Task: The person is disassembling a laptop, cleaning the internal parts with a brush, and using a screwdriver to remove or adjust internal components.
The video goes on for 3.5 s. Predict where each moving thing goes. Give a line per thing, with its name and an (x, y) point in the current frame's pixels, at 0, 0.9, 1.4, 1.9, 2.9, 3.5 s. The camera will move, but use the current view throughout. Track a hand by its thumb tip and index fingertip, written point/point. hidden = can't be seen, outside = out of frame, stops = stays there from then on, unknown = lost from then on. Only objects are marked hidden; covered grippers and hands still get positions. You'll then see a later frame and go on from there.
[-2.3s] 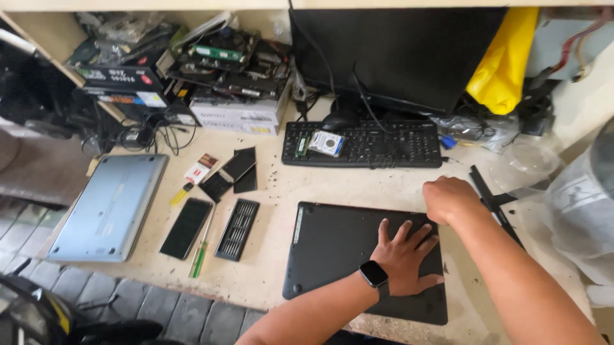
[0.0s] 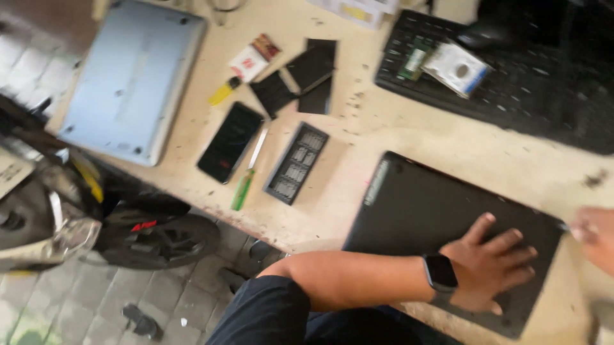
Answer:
silver precision screwdriver: (579, 232) outside (582, 321) (579, 327) (579, 332) (579, 332)
left hand: (501, 313)/(534, 271) (505, 312)/(534, 269) (496, 315)/(525, 270) (392, 286)/(396, 241) (370, 286)/(373, 240) (372, 283)/(380, 251)
right hand: (582, 233)/(580, 240) (613, 241)/(601, 228) (563, 322)/(582, 305) (560, 322)/(566, 313) outside/(533, 331) outside/(530, 330)

